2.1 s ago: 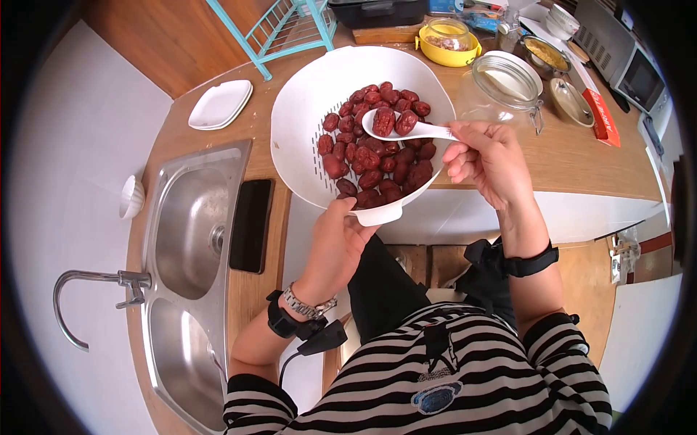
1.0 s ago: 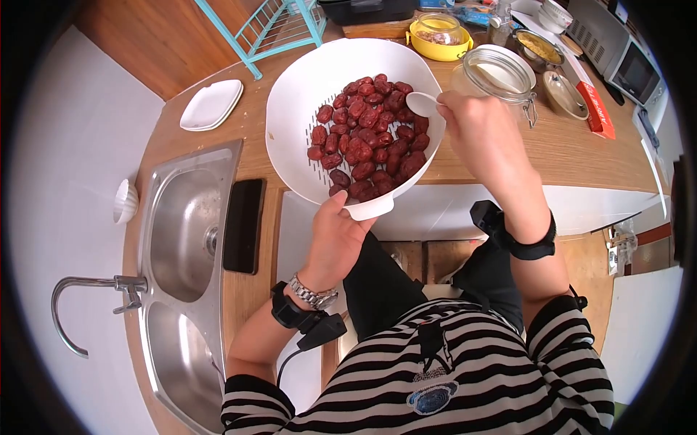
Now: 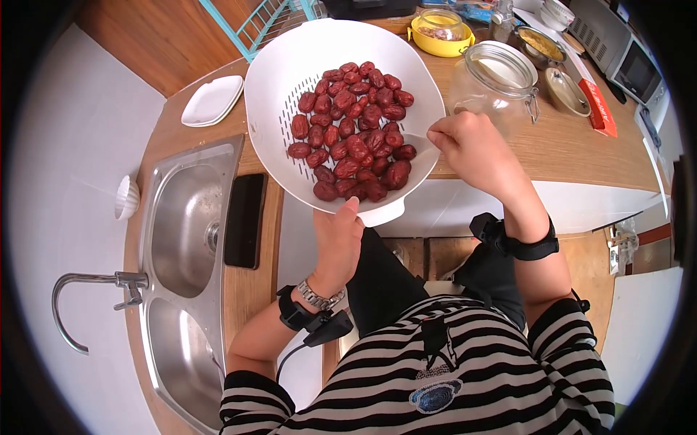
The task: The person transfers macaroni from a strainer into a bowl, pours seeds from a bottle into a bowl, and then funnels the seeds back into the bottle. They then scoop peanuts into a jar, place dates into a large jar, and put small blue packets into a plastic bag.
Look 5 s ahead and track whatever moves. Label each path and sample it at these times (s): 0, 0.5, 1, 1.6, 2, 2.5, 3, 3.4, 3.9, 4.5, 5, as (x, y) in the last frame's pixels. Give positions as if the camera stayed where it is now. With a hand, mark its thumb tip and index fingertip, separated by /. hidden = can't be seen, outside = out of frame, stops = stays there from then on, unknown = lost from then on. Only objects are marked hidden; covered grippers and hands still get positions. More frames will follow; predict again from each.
white soup spoon: (414, 141) (405, 146) (471, 71) (520, 38) (424, 107) (409, 149) (412, 151) (421, 116) (518, 64) (430, 119) (412, 148)
left hand: (356, 199)/(343, 173) (355, 199)/(343, 174) (332, 183)/(351, 167) (333, 183)/(353, 169) (352, 198)/(351, 180) (361, 203)/(349, 181) (363, 204)/(348, 175) (330, 188)/(348, 175) (330, 187)/(346, 171) (355, 200)/(352, 186) (357, 199)/(350, 181)
right hand: (440, 136)/(436, 135) (442, 133)/(431, 142) (527, 76)/(508, 75) (549, 68)/(544, 56) (456, 121)/(453, 119) (434, 140)/(431, 142) (442, 143)/(431, 149) (478, 109)/(459, 114) (547, 79)/(540, 71) (459, 126)/(453, 115) (433, 144)/(433, 154)

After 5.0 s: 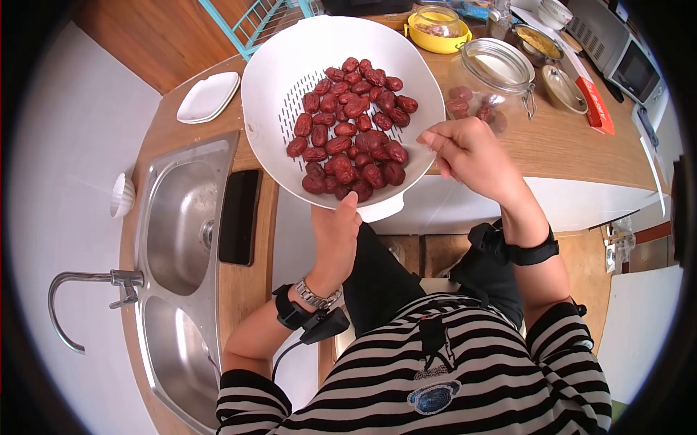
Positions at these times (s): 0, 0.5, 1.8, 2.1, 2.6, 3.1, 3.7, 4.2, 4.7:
white soup spoon: (408, 142) (397, 145) (465, 75) (426, 110) (423, 126) (414, 137) (408, 156) (408, 161) (391, 154)
left hand: (353, 194)/(346, 176) (335, 187)/(350, 173) (330, 182)/(350, 168) (335, 187)/(353, 173) (354, 195)/(349, 179) (353, 195)/(344, 173) (353, 194)/(347, 174) (344, 190)/(353, 178) (341, 186)/(356, 175)
right hand: (430, 138)/(429, 149) (441, 127)/(424, 137) (505, 95)/(498, 83) (456, 117)/(455, 116) (451, 136)/(460, 138) (444, 149)/(449, 151) (434, 152)/(443, 158) (433, 154)/(450, 172) (429, 139)/(442, 167)

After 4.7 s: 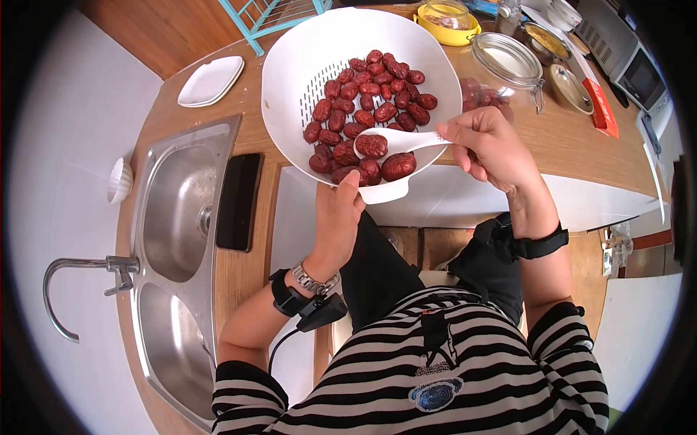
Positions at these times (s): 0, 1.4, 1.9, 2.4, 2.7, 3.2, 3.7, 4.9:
white soup spoon: (400, 140) (433, 64) (431, 99) (436, 141) (423, 142) (413, 131) (461, 81) (482, 49)
right hand: (440, 126)/(451, 155) (481, 78)/(477, 72) (455, 102)/(459, 101) (450, 124)/(455, 143) (453, 120)/(448, 139) (457, 107)/(443, 123) (516, 74)/(496, 80) (544, 57)/(525, 58)

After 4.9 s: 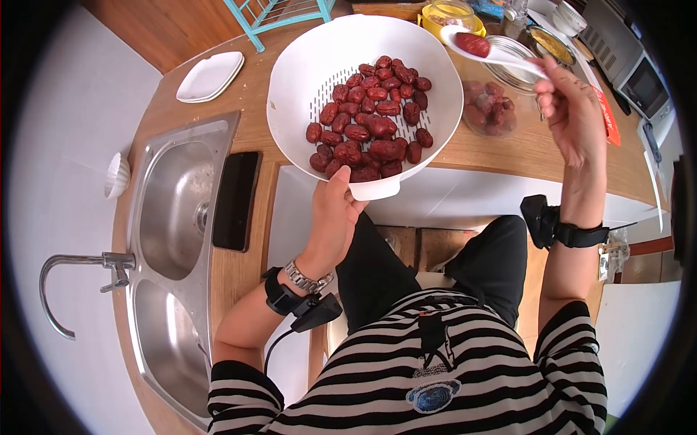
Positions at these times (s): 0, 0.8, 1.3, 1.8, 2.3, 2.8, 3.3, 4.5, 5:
white soup spoon: (490, 52) (433, 86) (447, 80) (442, 138) (438, 161) (440, 114) (539, 44) (434, 79) (426, 148)
left hand: (338, 166)/(363, 156) (346, 175)/(360, 164) (363, 190)/(348, 160) (363, 190)/(347, 159) (366, 189)/(352, 158) (344, 169)/(364, 159) (338, 163)/(364, 157) (347, 197)/(340, 164) (349, 188)/(344, 164)
right hand: (553, 64)/(533, 64) (473, 97)/(469, 87) (475, 100)/(477, 94) (464, 137)/(462, 136) (467, 142)/(458, 155) (507, 103)/(486, 110) (570, 65)/(564, 58) (466, 102)/(464, 90) (451, 139)/(444, 149)

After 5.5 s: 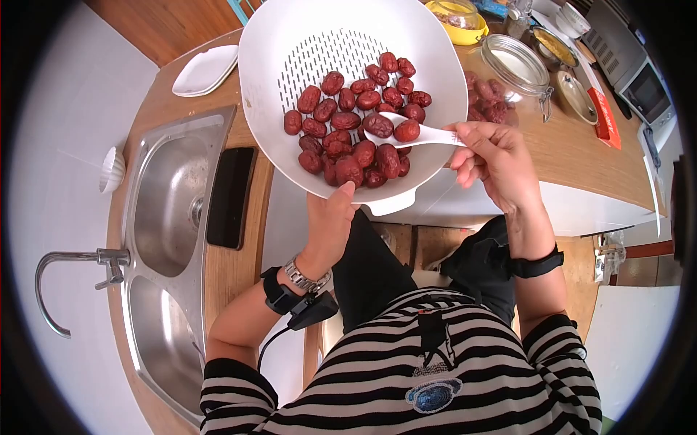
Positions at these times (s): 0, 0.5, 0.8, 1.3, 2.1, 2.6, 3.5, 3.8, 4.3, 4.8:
white soup spoon: (412, 133) (541, 47) (539, 37) (438, 105) (430, 124) (481, 62) (442, 92) (442, 131) (434, 137) (428, 112)
pile of red dates: (357, 122) (360, 121) (359, 121) (359, 121) (361, 129) (362, 129) (364, 132) (365, 133) (361, 135) (359, 135)
right hand: (464, 127)/(449, 136) (583, 74)/(568, 65) (576, 77)/(572, 64) (464, 115)/(464, 112) (477, 111)/(459, 122) (546, 73)/(524, 71) (473, 115)/(473, 103) (466, 132)/(463, 132) (471, 127)/(456, 134) (483, 108)/(463, 114)

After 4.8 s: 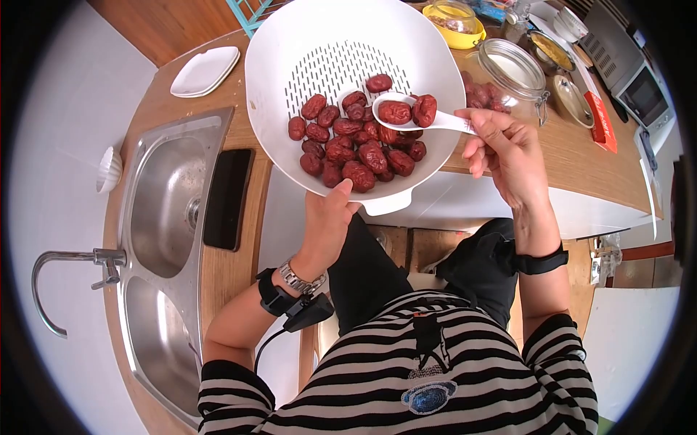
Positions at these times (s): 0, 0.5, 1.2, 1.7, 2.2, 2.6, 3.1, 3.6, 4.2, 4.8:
white soup spoon: (425, 116) (541, 56) (439, 99) (438, 148) (427, 135) (501, 73) (542, 43) (440, 129) (433, 142) (525, 62)
left hand: (343, 181)/(343, 160) (343, 182)/(341, 159) (354, 189)/(346, 163) (355, 189)/(345, 161) (353, 185)/(348, 165) (350, 182)/(348, 166) (349, 184)/(348, 166) (354, 188)/(347, 161) (358, 191)/(349, 164) (349, 182)/(345, 161)
right hand: (480, 113)/(459, 119) (578, 80)/(565, 71) (469, 121)/(467, 109) (462, 142)/(451, 146) (478, 131)/(457, 135) (561, 95)/(539, 84) (568, 88)/(565, 70) (468, 139)/(465, 131) (476, 141)/(457, 146) (580, 97)/(561, 83)

